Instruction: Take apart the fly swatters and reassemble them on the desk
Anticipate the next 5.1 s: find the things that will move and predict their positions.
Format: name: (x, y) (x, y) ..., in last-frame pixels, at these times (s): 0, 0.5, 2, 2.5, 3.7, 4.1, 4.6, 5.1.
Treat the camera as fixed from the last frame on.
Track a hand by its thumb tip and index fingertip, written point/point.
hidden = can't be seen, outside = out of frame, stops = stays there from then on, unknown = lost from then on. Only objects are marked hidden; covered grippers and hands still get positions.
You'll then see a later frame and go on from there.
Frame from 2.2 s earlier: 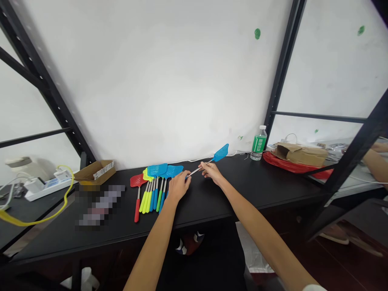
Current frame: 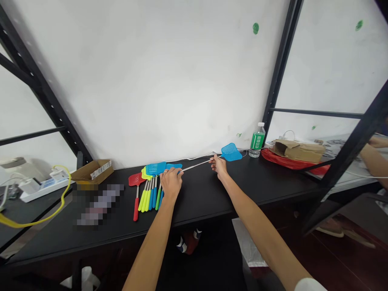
left hand: (182, 172)/(182, 171) (183, 173)/(183, 171) (180, 170)/(181, 172) (185, 170)/(187, 169) (179, 166)/(178, 176) (181, 167)/(180, 174) (185, 167)/(181, 180) (183, 169)/(177, 177)
right hand: (215, 153)/(211, 159) (206, 156)/(203, 162) (213, 154)/(211, 159) (215, 153)/(212, 157) (207, 156)/(203, 164) (207, 156)/(204, 164) (204, 158)/(207, 168) (208, 157)/(213, 164)

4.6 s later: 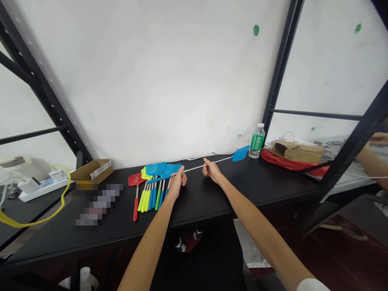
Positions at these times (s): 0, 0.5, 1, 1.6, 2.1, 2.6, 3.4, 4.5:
blue telescopic fly swatter: (201, 167) (201, 166) (198, 165) (191, 166) stops
left hand: (184, 167)/(181, 180) (183, 169)/(177, 176) (172, 168)/(167, 175) (164, 164)/(164, 174) (154, 168)/(155, 173) (152, 169)/(155, 173) (158, 163)/(163, 174) (158, 166)/(163, 169)
right hand: (204, 158)/(207, 168) (208, 157)/(213, 164) (215, 154)/(218, 161) (213, 156)/(217, 164) (217, 154)/(221, 163) (218, 155)/(222, 163) (216, 154)/(217, 161) (221, 152)/(215, 159)

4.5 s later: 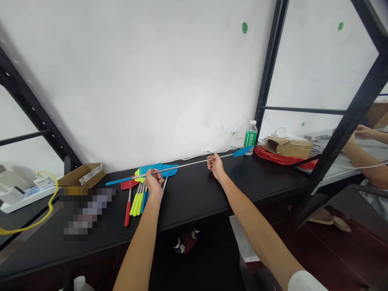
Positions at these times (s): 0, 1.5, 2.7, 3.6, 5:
blue telescopic fly swatter: (182, 166) (176, 173) (192, 167) (198, 166) (209, 163)
left hand: (151, 168)/(156, 171) (121, 181)/(136, 175) (159, 167)/(167, 169) (150, 175)/(156, 176) (201, 181)/(195, 190)
right hand: (214, 151)/(209, 158) (239, 156)/(233, 154) (235, 155)/(230, 153) (238, 156)/(232, 153) (220, 149)/(213, 149)

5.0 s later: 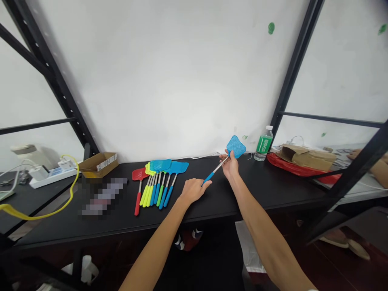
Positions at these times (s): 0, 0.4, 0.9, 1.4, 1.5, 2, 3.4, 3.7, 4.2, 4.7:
blue telescopic fly swatter: (221, 164) (206, 158) (200, 159) (200, 161) (203, 162) (234, 171) (237, 173) stops
blue telescopic fly swatter: (173, 181) (173, 181) (173, 181) (173, 181) (173, 181) (173, 181) (176, 182) (185, 174) (195, 170) (199, 169)
left hand: (210, 181)/(203, 189) (208, 180)/(201, 191) (207, 181)/(201, 190) (209, 187)/(202, 189) (210, 187)/(203, 190) (203, 183)/(202, 185) (185, 177)/(188, 173) (193, 173)/(196, 167) (194, 175)/(194, 172) (194, 174)/(195, 174)
right hand: (232, 151)/(225, 151) (209, 145)/(201, 150) (199, 150)/(193, 156) (198, 169)/(196, 166) (202, 170)/(200, 167) (233, 172)/(235, 171) (245, 166)/(244, 167) (227, 165)/(224, 167) (201, 161)/(200, 165) (202, 164)/(200, 167)

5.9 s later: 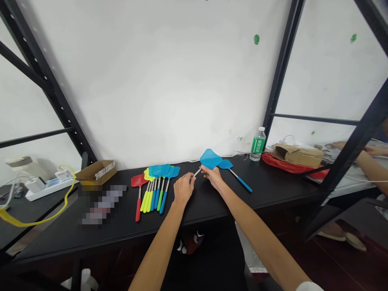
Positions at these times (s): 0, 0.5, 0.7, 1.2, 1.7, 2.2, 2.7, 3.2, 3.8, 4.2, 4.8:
blue telescopic fly swatter: (197, 172) (198, 171) (199, 172) (202, 169) (203, 168) (202, 168) (203, 168) (203, 169) (204, 166) (204, 164) (198, 170)
left hand: (194, 178)/(194, 176) (194, 178)/(194, 177) (194, 177)/(194, 178) (193, 176)/(192, 177) (189, 176)/(189, 175) (190, 177)/(190, 175) (184, 175)/(186, 176) (193, 176)/(192, 176) (180, 173)/(182, 175) (196, 176)/(195, 177) (187, 170)/(183, 180)
right hand: (202, 166)/(202, 166) (203, 165)/(203, 167) (204, 164)/(204, 166) (208, 161)/(208, 164) (213, 159)/(212, 162) (202, 164)/(200, 170) (209, 160)/(206, 166) (210, 160)/(207, 165) (215, 158)/(212, 162) (218, 157)/(214, 161) (209, 160)/(207, 169)

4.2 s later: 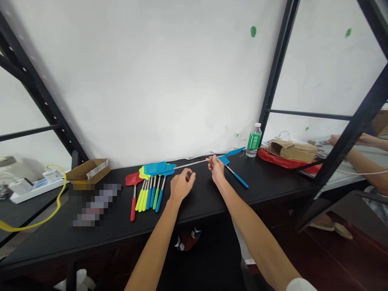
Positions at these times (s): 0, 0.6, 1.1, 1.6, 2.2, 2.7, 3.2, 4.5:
blue telescopic fly swatter: (201, 162) (194, 168) (188, 166) (175, 166) (173, 166) (174, 170) stops
left hand: (192, 173)/(192, 174) (182, 168)/(179, 178) (168, 168)/(161, 179) (129, 175)/(120, 188) (120, 169)/(120, 183) (117, 173)/(126, 177) (99, 180)/(108, 181) (123, 175)/(124, 188)
right hand: (214, 154)/(210, 158) (205, 157)/(203, 166) (214, 155)/(214, 160) (223, 153)/(223, 157) (224, 153)/(223, 159) (229, 156)/(225, 159) (244, 155)/(234, 156) (237, 153)/(228, 158)

